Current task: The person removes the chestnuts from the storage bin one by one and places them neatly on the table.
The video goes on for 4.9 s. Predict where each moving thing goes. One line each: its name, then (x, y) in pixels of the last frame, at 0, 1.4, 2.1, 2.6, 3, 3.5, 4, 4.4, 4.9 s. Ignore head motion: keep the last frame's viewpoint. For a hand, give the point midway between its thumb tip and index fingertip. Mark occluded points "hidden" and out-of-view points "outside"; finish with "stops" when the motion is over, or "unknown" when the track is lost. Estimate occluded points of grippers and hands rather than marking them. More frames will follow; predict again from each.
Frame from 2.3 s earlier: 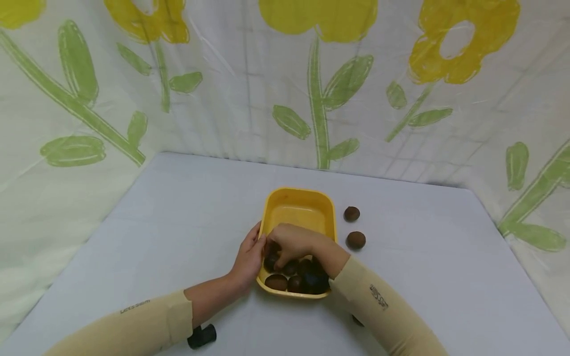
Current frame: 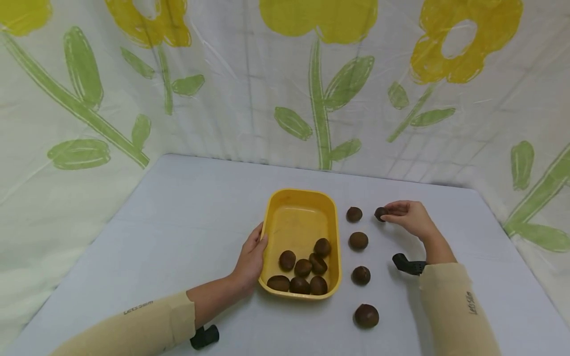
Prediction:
right hand: (381, 212) (377, 212) (352, 195) (309, 197) (287, 211) (271, 233) (279, 256) (281, 263) (282, 265)

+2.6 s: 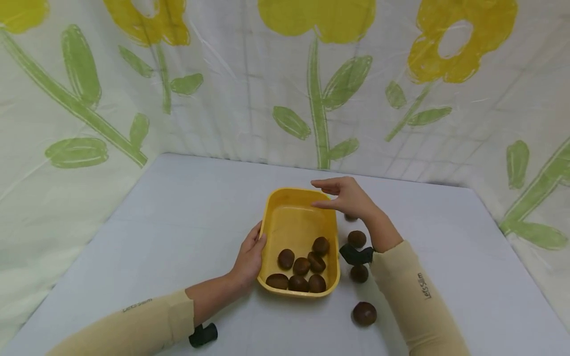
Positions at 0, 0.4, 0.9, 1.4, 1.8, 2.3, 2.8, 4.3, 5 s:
round brown chestnut: (286, 258) (286, 258) (286, 258) (286, 258) (286, 261) (288, 263) (287, 254) (384, 234) (383, 239)
right hand: (308, 196) (286, 209) (270, 232) (277, 254) (279, 262) (281, 263) (281, 254) (380, 231) (382, 237)

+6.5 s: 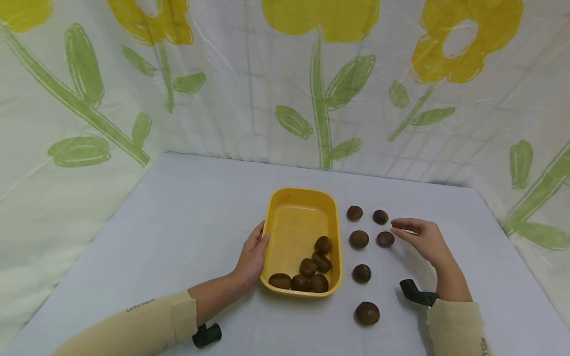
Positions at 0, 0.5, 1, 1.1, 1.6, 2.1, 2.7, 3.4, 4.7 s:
brown chestnut: (323, 244) (323, 244) (323, 244) (323, 244) (323, 244) (323, 244) (323, 244) (322, 247) (345, 226)
right hand: (388, 226) (378, 210) (348, 201) (342, 201) (300, 216) (294, 225) (309, 241) (318, 250) (341, 225)

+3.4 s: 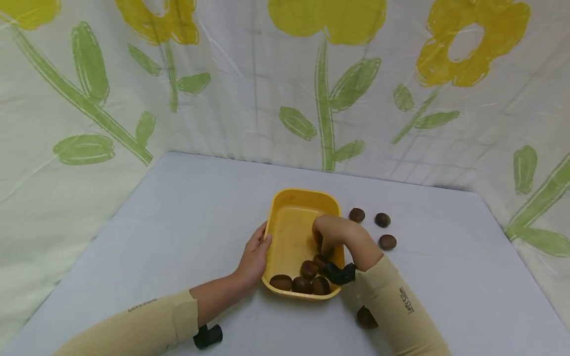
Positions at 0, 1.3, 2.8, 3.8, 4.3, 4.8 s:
brown chestnut: (325, 249) (349, 229) (399, 280) stops
right hand: (320, 252) (344, 227) (393, 276) (392, 274) (393, 273) (396, 271)

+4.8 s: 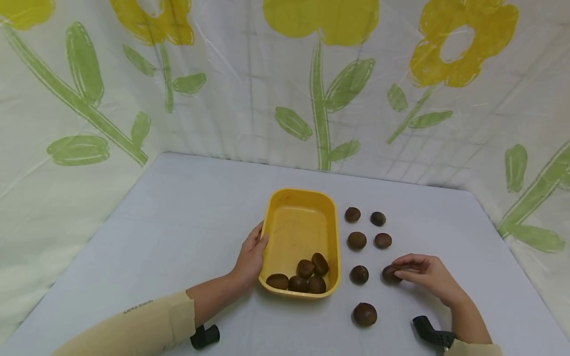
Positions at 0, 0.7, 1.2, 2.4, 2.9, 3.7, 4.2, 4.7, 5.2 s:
right hand: (391, 269) (394, 242) (362, 228) (306, 233) (289, 232) (300, 263) (312, 269) (315, 271) (314, 262)

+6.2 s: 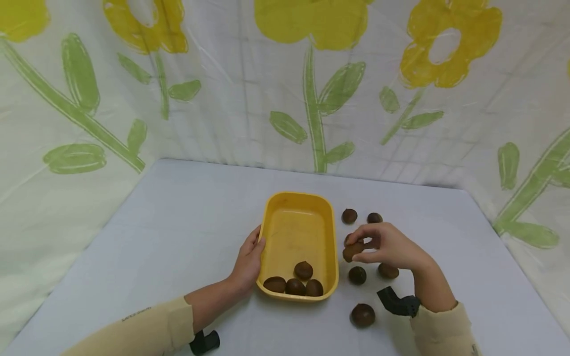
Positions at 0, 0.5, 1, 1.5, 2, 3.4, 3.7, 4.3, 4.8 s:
large oval brown chestnut: (354, 251) (379, 266) (394, 282) (398, 312) (401, 320) (398, 327) stops
right hand: (346, 252) (373, 264) (391, 283) (395, 311) (398, 321) (376, 272) (355, 257) (328, 245) (304, 235)

